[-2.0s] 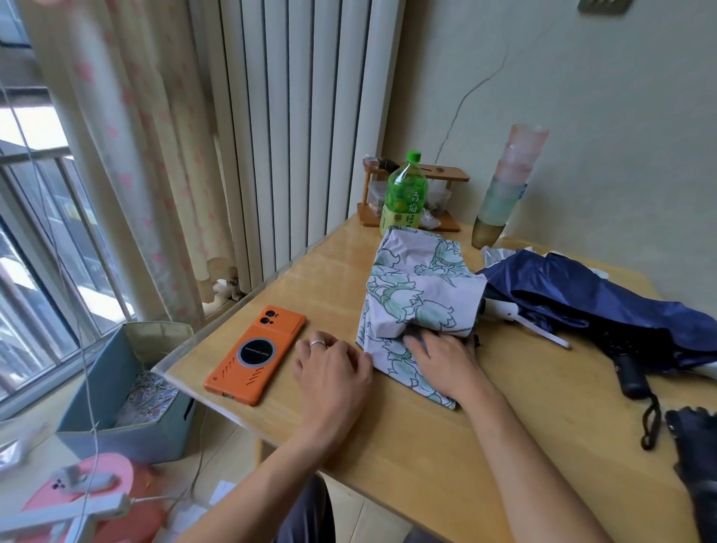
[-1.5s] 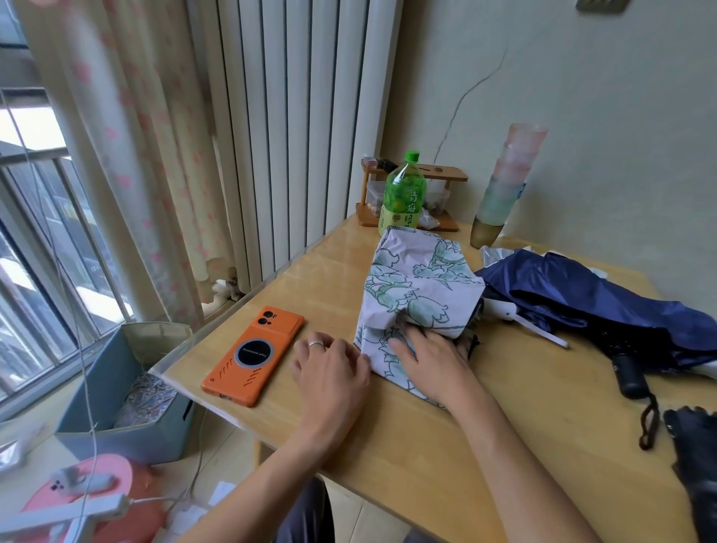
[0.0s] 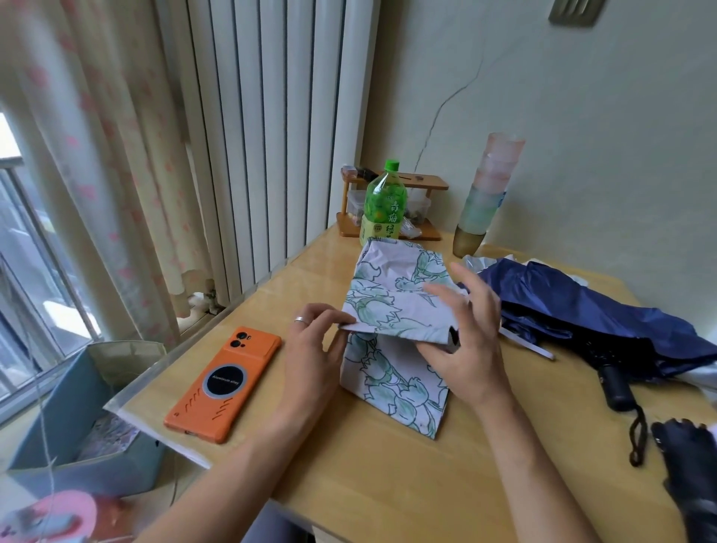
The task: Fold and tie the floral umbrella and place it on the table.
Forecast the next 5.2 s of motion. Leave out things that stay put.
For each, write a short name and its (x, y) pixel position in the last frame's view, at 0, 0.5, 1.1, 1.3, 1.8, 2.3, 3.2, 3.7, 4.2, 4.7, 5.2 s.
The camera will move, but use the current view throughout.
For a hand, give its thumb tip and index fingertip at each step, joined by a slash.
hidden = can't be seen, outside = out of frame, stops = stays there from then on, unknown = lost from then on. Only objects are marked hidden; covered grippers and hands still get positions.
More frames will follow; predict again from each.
left hand: (347, 329)/(352, 322) (351, 338)/(358, 327) (348, 341)/(357, 331) (346, 342)/(357, 332) (329, 345)/(343, 339) (327, 351)/(348, 345) (339, 353)/(358, 345) (351, 352)/(351, 358) (347, 348)/(346, 360) (349, 353)/(344, 361) (347, 353)/(340, 365)
right hand: (416, 332)/(429, 292) (389, 344)/(398, 324) (365, 343)/(373, 348) (362, 340)/(369, 350) (366, 351)/(375, 351) (366, 350)/(377, 354) (366, 352)/(373, 354) (379, 351)/(374, 320) (377, 355)/(379, 320) (379, 341)/(382, 311) (381, 355)/(388, 319)

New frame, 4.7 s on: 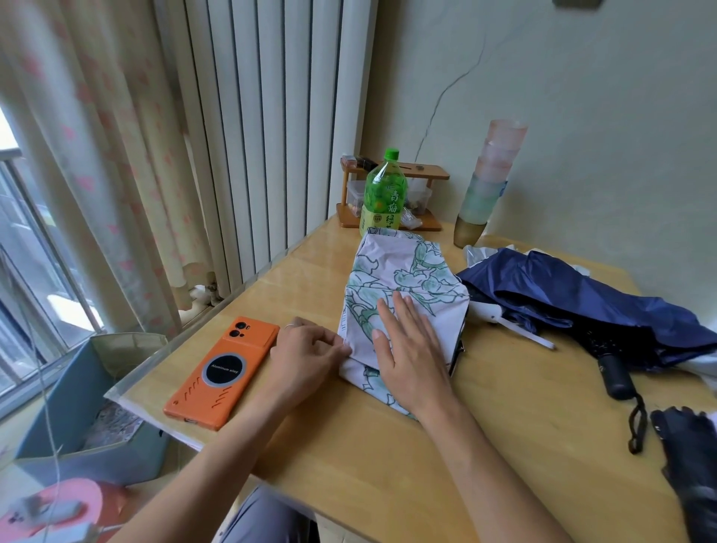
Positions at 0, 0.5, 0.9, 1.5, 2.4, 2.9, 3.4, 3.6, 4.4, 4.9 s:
left hand: (348, 342)/(343, 351) (346, 343)/(339, 354) (354, 339)/(348, 346) (373, 321)/(382, 296) (404, 351)/(381, 300) (406, 350)/(381, 300) (352, 312)/(372, 313) (346, 290)/(362, 320) (352, 314)/(352, 311) (348, 304)/(355, 337)
right hand: (378, 330)/(382, 301) (380, 345)/(387, 309) (382, 331)/(387, 293) (383, 344)/(407, 306) (440, 274)/(452, 280) (429, 272)/(435, 267) (458, 341)/(440, 327) (479, 338)/(446, 330) (395, 337)/(387, 337) (382, 348)/(381, 348)

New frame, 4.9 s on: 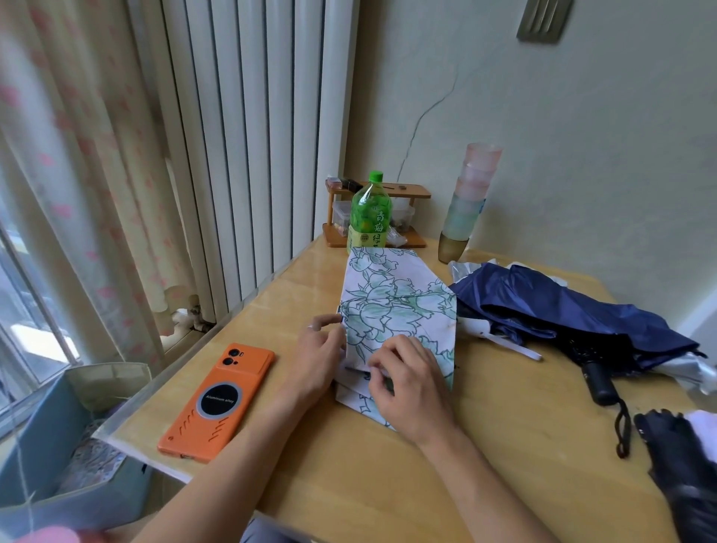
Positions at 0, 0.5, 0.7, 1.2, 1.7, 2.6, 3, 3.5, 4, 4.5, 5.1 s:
left hand: (342, 325)/(351, 358) (353, 356)/(349, 382) (348, 356)/(344, 359) (390, 356)/(383, 317) (401, 376)/(393, 324) (401, 376)/(391, 326) (375, 345)/(375, 332) (346, 334)/(353, 305) (347, 338)/(359, 324) (359, 324)/(356, 329) (360, 331)/(353, 352)
right hand: (378, 368)/(377, 368) (389, 360)/(379, 360) (390, 369)/(380, 376) (412, 363)/(394, 365) (445, 346)/(451, 334) (414, 274)/(425, 271) (421, 321)/(419, 307) (430, 345)/(444, 371) (432, 343)/(434, 348) (450, 336)/(450, 344) (447, 337)/(459, 361)

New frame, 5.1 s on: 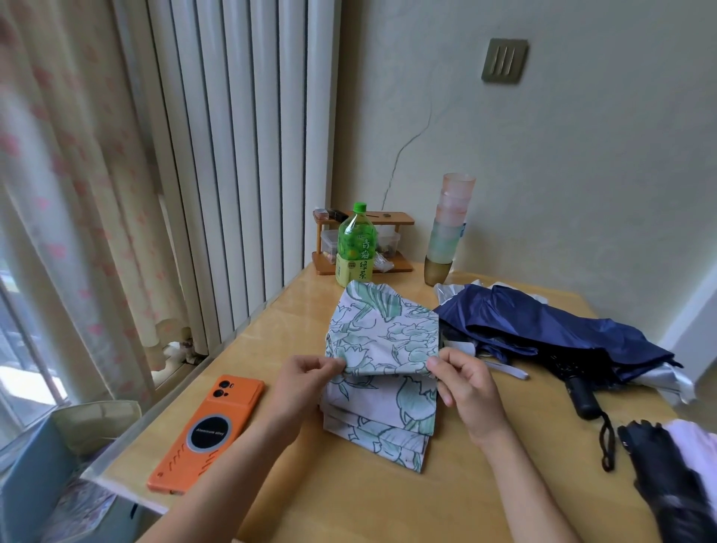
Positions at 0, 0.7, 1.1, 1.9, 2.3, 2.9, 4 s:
left hand: (347, 357)/(341, 378) (340, 356)/(337, 371) (349, 355)/(339, 368) (341, 359)/(338, 365) (341, 366)/(338, 380) (340, 386)/(332, 394) (390, 378)/(389, 340)
right hand: (429, 359)/(442, 382) (430, 362)/(444, 385) (432, 361)/(449, 383) (431, 360)/(441, 382) (426, 391)/(442, 403) (426, 411)/(438, 415) (421, 418)/(443, 422)

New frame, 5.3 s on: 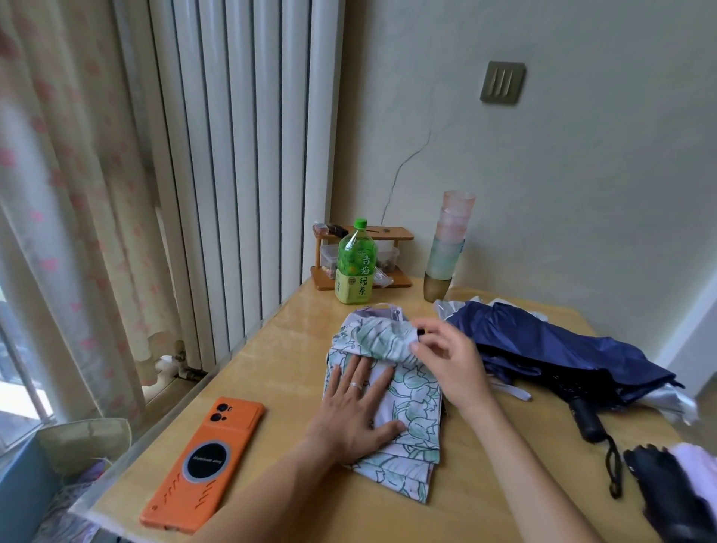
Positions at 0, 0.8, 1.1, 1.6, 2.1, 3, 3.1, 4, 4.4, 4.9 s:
left hand: (404, 419)/(391, 363) (354, 381)/(359, 354) (362, 372)/(369, 371) (366, 361)/(358, 375) (357, 361)/(359, 382) (347, 385)/(343, 384) (339, 394)/(334, 399) (348, 402)/(331, 421) (370, 374)/(360, 348) (384, 418)/(366, 364)
right hand: (411, 346)/(412, 322) (438, 396)/(446, 406) (434, 390)/(431, 403) (438, 384)/(427, 381) (438, 386)/(423, 386) (430, 404)/(440, 420) (431, 406)/(442, 421) (425, 426)/(444, 441) (423, 426)/(445, 439) (406, 415)/(413, 400)

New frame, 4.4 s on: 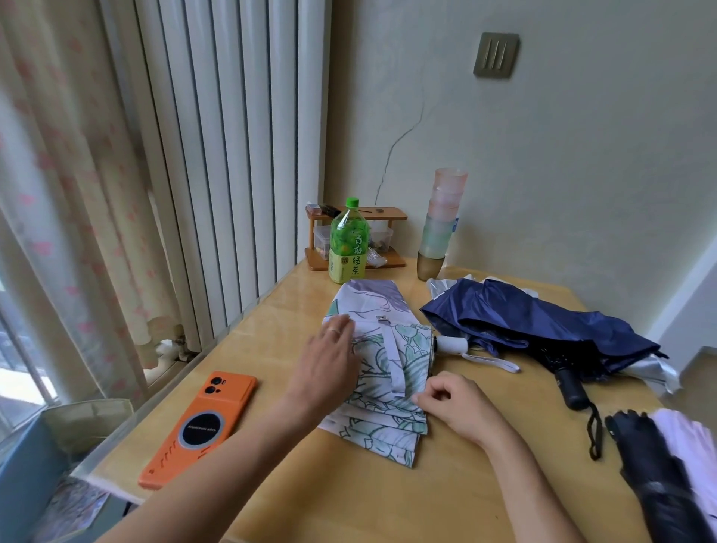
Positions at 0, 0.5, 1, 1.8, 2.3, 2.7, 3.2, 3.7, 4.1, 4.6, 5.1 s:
left hand: (360, 348)/(350, 323) (372, 388)/(356, 339) (370, 389)/(356, 342) (367, 370)/(358, 343) (386, 379)/(365, 339) (386, 385)/(366, 339) (386, 385)/(366, 339) (351, 362)/(348, 345) (349, 359)/(356, 343) (360, 356)/(353, 359) (351, 346)/(356, 363)
right hand: (412, 396)/(433, 409) (394, 386)/(402, 372) (396, 394)/(394, 416) (392, 399)/(386, 407) (400, 366)/(391, 366) (415, 315)/(422, 324) (397, 279)/(422, 271) (411, 365)/(412, 349) (415, 369)/(412, 359) (422, 363)/(420, 353) (415, 368)/(427, 347)

